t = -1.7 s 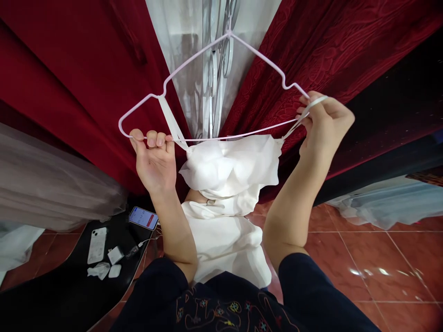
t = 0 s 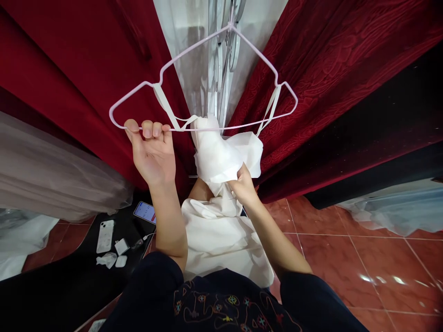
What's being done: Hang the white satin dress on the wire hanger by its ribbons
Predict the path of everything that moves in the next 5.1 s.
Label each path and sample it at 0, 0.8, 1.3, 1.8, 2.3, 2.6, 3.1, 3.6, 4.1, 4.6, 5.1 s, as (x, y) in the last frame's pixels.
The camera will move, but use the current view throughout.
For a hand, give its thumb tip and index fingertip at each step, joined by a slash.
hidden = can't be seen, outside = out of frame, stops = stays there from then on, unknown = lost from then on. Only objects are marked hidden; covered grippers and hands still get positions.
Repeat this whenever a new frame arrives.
pink wire hanger: (211, 85) (232, 87) (244, 86) (244, 90) (238, 89) (227, 88) (217, 90) (217, 89) (246, 90) (240, 90) (225, 86)
white satin dress with ribbons: (223, 198) (216, 201) (215, 200) (218, 204) (218, 201) (221, 199) (218, 201) (219, 201) (218, 206) (215, 203) (219, 201)
left hand: (132, 128)/(137, 135) (144, 127)/(150, 135) (156, 133)/(166, 131) (136, 112)/(159, 102) (165, 133)/(178, 128) (152, 124)/(170, 140) (137, 112)/(158, 133) (139, 113)/(162, 134) (144, 141)/(147, 129) (169, 105)/(163, 109) (138, 121)/(148, 131)
right hand: (221, 175)/(227, 162) (247, 163)/(255, 157) (275, 120)/(246, 129) (281, 126)/(252, 140) (267, 131)/(249, 139) (280, 127)/(273, 126) (301, 99)/(296, 95) (274, 118)/(257, 122) (304, 102)/(283, 122) (284, 111)/(273, 124) (285, 120)/(273, 114)

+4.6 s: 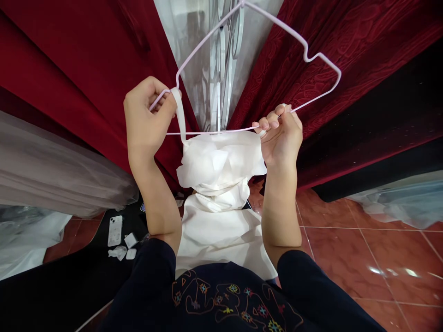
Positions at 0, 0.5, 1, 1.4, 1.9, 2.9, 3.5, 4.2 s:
pink wire hanger: (244, 78) (228, 74) (225, 77) (228, 77) (250, 75) (246, 77) (236, 76) (238, 78)
left hand: (170, 99)/(164, 103) (139, 117)/(149, 127) (137, 116)/(147, 128) (143, 121)/(152, 131) (170, 134)/(181, 129) (124, 111)/(157, 101) (152, 129)/(178, 140) (160, 126)/(177, 142)
right hand: (293, 98)/(280, 114) (294, 109)/(280, 103) (320, 74)/(315, 70) (355, 104)/(317, 126) (286, 115)/(266, 130) (282, 123)/(257, 138) (278, 127)/(254, 123) (279, 120)/(275, 133)

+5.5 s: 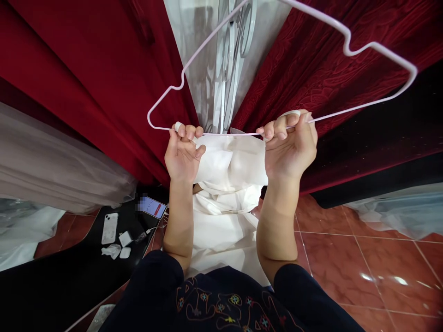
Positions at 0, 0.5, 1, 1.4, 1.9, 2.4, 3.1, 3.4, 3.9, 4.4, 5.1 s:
pink wire hanger: (273, 69) (274, 68) (263, 74) (259, 73) (234, 72) (238, 70) (235, 72) (231, 70) (245, 75) (255, 77) (255, 75)
left hand: (170, 127)/(182, 136) (153, 122)/(132, 96) (165, 114)/(157, 94) (169, 83)/(175, 85) (138, 116)/(163, 129) (136, 108)/(155, 126) (140, 112)/(160, 130) (145, 114)/(164, 129) (156, 135)/(167, 118) (165, 141)/(183, 140) (141, 125)/(160, 119)
right hand: (316, 107)/(292, 126) (301, 106)/(286, 123) (301, 106)/(281, 126) (300, 108)/(282, 128) (288, 107)/(271, 128) (352, 115)/(353, 92) (326, 70)/(329, 64) (290, 131)/(278, 137) (294, 125)/(282, 134) (308, 119)/(293, 129) (303, 118)/(290, 129)

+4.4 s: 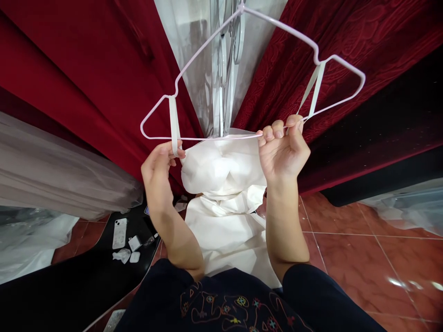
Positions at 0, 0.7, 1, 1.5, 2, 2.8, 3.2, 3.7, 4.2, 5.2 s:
pink wire hanger: (248, 83) (247, 81) (235, 81) (220, 85) (240, 81) (240, 82) (258, 78) (258, 80) (251, 82) (224, 84)
left hand: (167, 148)/(183, 146) (144, 134)/(162, 128) (157, 129)/(174, 133) (160, 135)/(181, 148) (163, 132)/(176, 145) (162, 127)/(174, 141) (176, 139)/(180, 130) (169, 125)/(159, 109) (142, 109)/(159, 113) (118, 126)/(146, 142)
right hand: (301, 119)/(289, 129) (297, 118)/(285, 129) (289, 118)/(279, 127) (276, 122)/(281, 117) (288, 117)/(280, 132) (310, 119)/(310, 125) (287, 112)/(271, 127) (281, 114)/(273, 130) (276, 117)/(269, 131) (343, 91)/(315, 94)

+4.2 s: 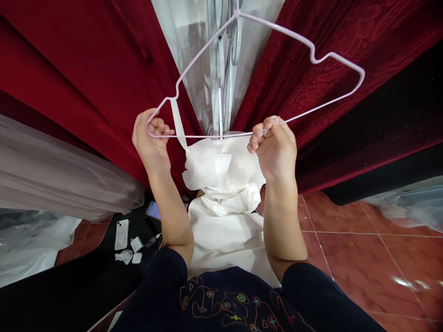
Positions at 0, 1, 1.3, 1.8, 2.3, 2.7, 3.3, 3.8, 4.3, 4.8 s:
pink wire hanger: (249, 83) (222, 85) (228, 85) (225, 85) (230, 86) (249, 79) (264, 83) (258, 82) (250, 80) (241, 82)
left hand: (143, 111)/(159, 115) (119, 128)/(147, 144) (119, 127)/(147, 145) (120, 130)/(148, 146) (135, 128)/(156, 147) (140, 126)/(153, 141) (187, 142)/(195, 140) (136, 140)/(140, 127) (159, 130)/(166, 125) (161, 131)/(170, 125)
right hand: (275, 116)/(268, 131) (341, 90)/(314, 93) (339, 69)/(318, 75) (338, 71)/(328, 69) (313, 61)/(308, 62) (261, 132)/(253, 136) (293, 127)/(264, 140) (295, 124)/(265, 140) (276, 137)/(267, 132) (284, 130)/(284, 130)

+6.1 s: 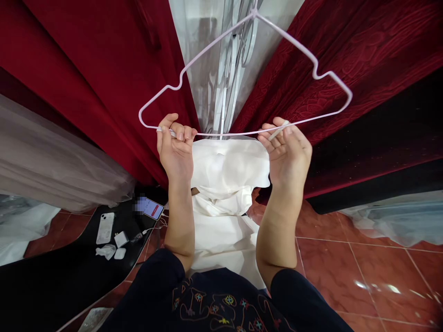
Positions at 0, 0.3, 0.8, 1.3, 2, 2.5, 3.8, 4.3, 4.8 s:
pink wire hanger: (248, 81) (264, 84) (272, 81) (257, 84) (239, 81) (241, 84) (262, 89) stops
white satin dress with ribbons: (226, 203) (224, 202) (219, 202) (219, 201) (224, 202) (230, 203) (224, 203) (217, 203) (217, 203)
left hand: (164, 123)/(176, 119) (169, 129)/(185, 128) (154, 124)/(166, 113) (181, 99)/(183, 104) (153, 115)/(167, 131) (156, 115)/(168, 132) (199, 137)/(192, 129) (169, 126)/(182, 132) (119, 120)/(128, 103)
right hand: (287, 126)/(275, 123) (303, 124)/(284, 132) (309, 124)/(289, 132) (296, 126)/(282, 134) (292, 135)/(289, 123) (338, 86)/(331, 82) (295, 131)/(275, 143) (292, 132)/(273, 143) (291, 131)/(271, 143)

